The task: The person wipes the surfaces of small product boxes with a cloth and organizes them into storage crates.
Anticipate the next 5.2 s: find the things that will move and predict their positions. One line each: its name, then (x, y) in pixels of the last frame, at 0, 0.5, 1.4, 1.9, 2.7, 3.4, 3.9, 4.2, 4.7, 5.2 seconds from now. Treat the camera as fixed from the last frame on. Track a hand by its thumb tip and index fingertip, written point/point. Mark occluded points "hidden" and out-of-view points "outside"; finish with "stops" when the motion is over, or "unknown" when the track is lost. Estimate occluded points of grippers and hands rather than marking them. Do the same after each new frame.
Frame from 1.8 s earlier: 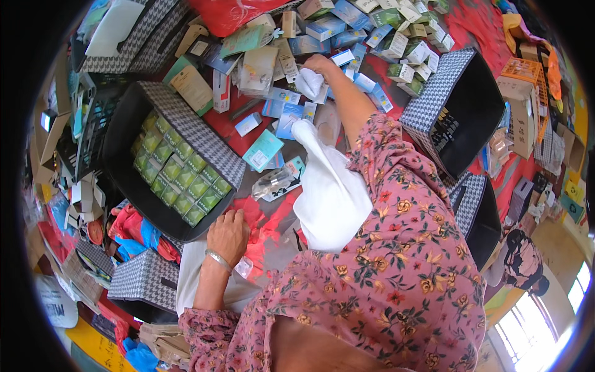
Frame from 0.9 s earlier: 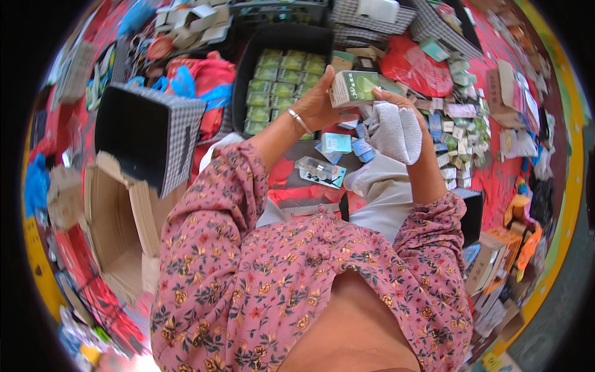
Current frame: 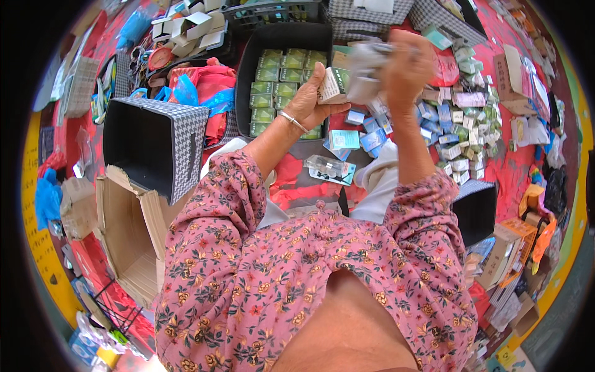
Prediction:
white wiping cloth: (365, 70) (375, 83) (383, 89) (318, 65) (376, 113) (358, 74) (294, 67) (288, 76) (396, 85) (433, 195)
green and white product box: (335, 86) (344, 92) (347, 92) (339, 86) (325, 75) (328, 40) (276, 44) (270, 54) (273, 48) (273, 48)
left hand: (317, 65)/(343, 73) (314, 63)/(352, 76) (347, 106)/(329, 56) (310, 67)/(333, 68) (314, 58)/(329, 60) (352, 143)/(350, 133) (336, 152)/(322, 151) (335, 159)/(323, 160) (336, 141)/(333, 132) (339, 143)/(334, 136)
right hand: (400, 35)/(398, 38) (375, 54)/(386, 58) (383, 57)/(395, 59) (322, 81)/(321, 75) (343, 95)/(340, 63) (336, 52)/(348, 38) (286, 48)/(289, 42) (283, 58)/(280, 49) (388, 62)/(383, 56) (442, 175)/(439, 183)

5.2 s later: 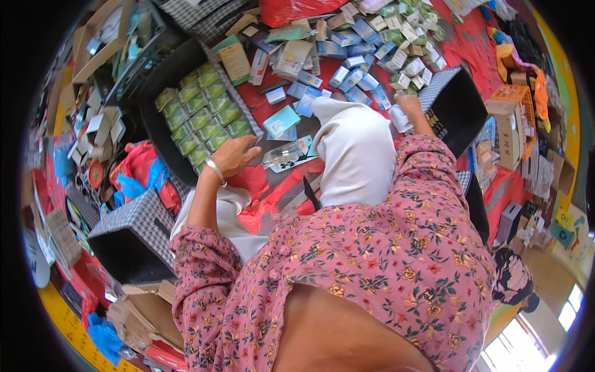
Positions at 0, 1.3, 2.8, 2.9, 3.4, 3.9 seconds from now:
white wiping cloth: (400, 117) (362, 94) (223, 85) (192, 129) (218, 96) (251, 103)
green and white product box: hidden (364, 66) (213, 110) (206, 120) (213, 113) (184, 114)
left hand: (258, 150)/(254, 143) (269, 150)/(265, 140) (222, 130)/(207, 93) (226, 130)/(204, 90) (230, 131)/(204, 100) (191, 125)/(179, 104)
right hand: (396, 93)/(399, 102) (363, 73)/(372, 73) (203, 39)/(204, 42) (173, 110)/(169, 104) (192, 66)/(196, 62) (204, 95)/(214, 91)

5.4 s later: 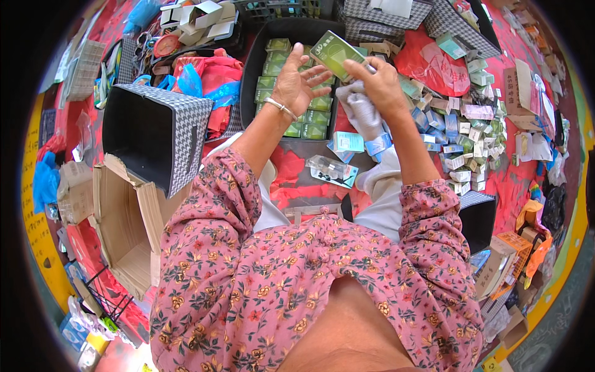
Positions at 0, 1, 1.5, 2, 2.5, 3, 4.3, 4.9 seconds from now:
white wiping cloth: (361, 110) (380, 107) (350, 92) (344, 65) (316, 78) (338, 86) (423, 188) (419, 156)
green and white product box: (337, 56) (319, 58) (313, 38) (321, 31) (301, 47) (310, 45) hidden hidden
green and white product box: hidden hidden hidden hidden hidden hidden (432, 173) (393, 117)
left hand: (303, 48)/(314, 57) (300, 43)/(321, 40) (284, 28)/(302, 21) (249, 47)/(259, 45) (266, 68)/(276, 66) (284, 70)/(294, 68) (317, 101)/(316, 101) (397, 122)/(391, 118)
right hand: (349, 65)/(353, 67) (363, 56)/(367, 68) (328, 60)/(332, 43) (332, 42)/(337, 27) (313, 58)/(312, 52) (330, 61)/(330, 61) (431, 176)/(440, 176) (425, 133)/(423, 124)

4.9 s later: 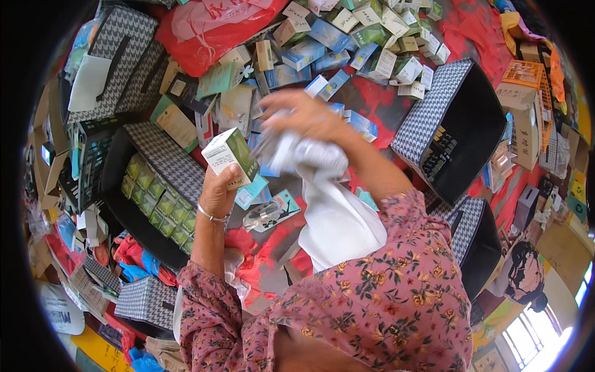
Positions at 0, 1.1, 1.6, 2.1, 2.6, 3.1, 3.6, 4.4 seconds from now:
white wiping cloth: (307, 153) (390, 91) (365, 132) (302, 154) (374, 117) (309, 152) (377, 121) (384, 76)
green and white product box: (230, 156) (218, 219) (241, 170) (245, 153) (253, 152) stops
green and white product box: (407, 70) (393, 68) (349, 98) (266, 139) (273, 135) stops
green and white product box: hidden hidden (361, 81) (361, 81) (355, 86) (271, 123) (228, 120) hidden
green and white product box: hidden hidden hidden (381, 103) (381, 103) (381, 103) (381, 100) (226, 158)
left hand: (231, 169)/(235, 149) (218, 223)/(222, 206) (247, 172)/(248, 157) (255, 153)/(247, 148) (255, 154)/(230, 143) (249, 157)/(222, 145) (243, 161)/(219, 141) (224, 157)/(205, 155)
right hand: (280, 122)/(275, 102) (391, 63)/(409, 71) (355, 93)/(350, 96) (277, 125)/(284, 118) (366, 88)/(366, 84) (279, 135)/(286, 122) (376, 94)/(391, 98) (395, 62)/(420, 57)

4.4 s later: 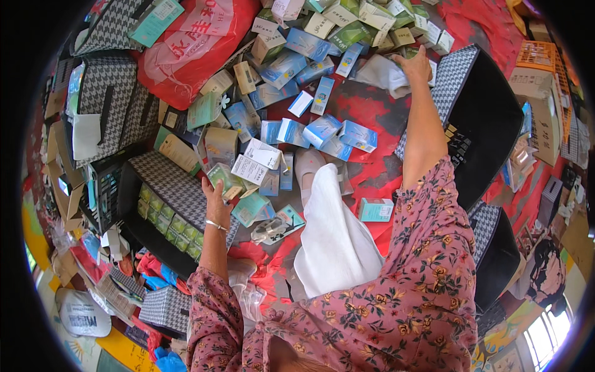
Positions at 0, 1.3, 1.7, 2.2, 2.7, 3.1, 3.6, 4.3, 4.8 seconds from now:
white wiping cloth: (383, 74) (254, 181) (355, 36) (319, 63) (318, 103) (330, 84) (335, 79) (303, 98) (359, 67)
green and white product box: (224, 180) (206, 185) stops
green and white product box: hidden (250, 140) (243, 181) stops
teal product box: hidden hidden outside (273, 41) (224, 135) (236, 130) stops
green and white product box: hidden hidden hidden hidden (301, 71) (287, 71) (173, 182) stops
left hand: (220, 181)/(206, 178) (218, 255)/(208, 238) (226, 256)/(224, 241) (230, 259)/(233, 248) (233, 261)/(237, 252) (235, 263)/(238, 252) (237, 266)/(240, 256) (237, 265)/(240, 254) (235, 259)/(237, 250)
right hand: (393, 58)/(420, 48) (252, 163)/(246, 125) outside (292, 23)/(317, 11) (309, 61)/(322, 58) (307, 46)/(327, 43) (325, 45)/(323, 39) (284, 61)/(291, 48) (347, 25)/(352, 11)

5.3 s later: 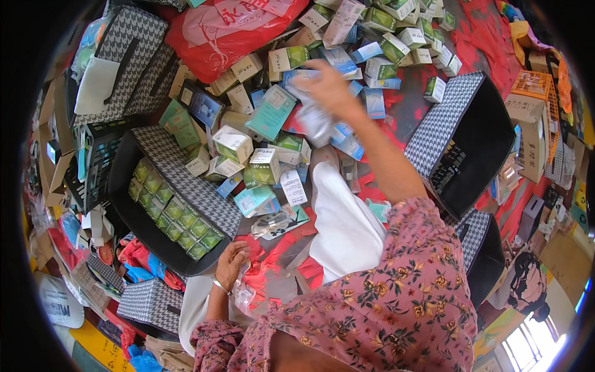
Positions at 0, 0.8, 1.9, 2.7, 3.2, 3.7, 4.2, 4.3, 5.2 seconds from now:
white wiping cloth: (314, 119) (354, 108) (362, 101) (393, 66) (382, 72) (374, 66) (363, 59) (381, 17) (362, 98)
green and white product box: hidden (341, 58) (221, 145) stops
green and white product box: hidden hidden (350, 71) (237, 188) (237, 188) (237, 188) hidden hidden hidden
green and white product box: hidden hidden hidden (380, 34) (214, 179) stops
green and white product box: hidden hidden hidden hidden hidden (377, 31) (234, 167) (248, 178) (248, 178)
left hand: (243, 254)/(245, 244) (247, 253)/(249, 245) (245, 252)/(247, 244) (244, 250)/(240, 236) (244, 254)/(245, 245) (243, 252)/(245, 246) (243, 252)/(239, 239) (242, 254)/(242, 244) (234, 246)/(230, 233)
right hand: (301, 84)/(313, 72) (350, 77)/(349, 71) (358, 69)/(351, 74) (395, 41)/(387, 46) (389, 26)/(393, 14) (377, 41)/(382, 33) outside outside (372, 39)/(393, 40)

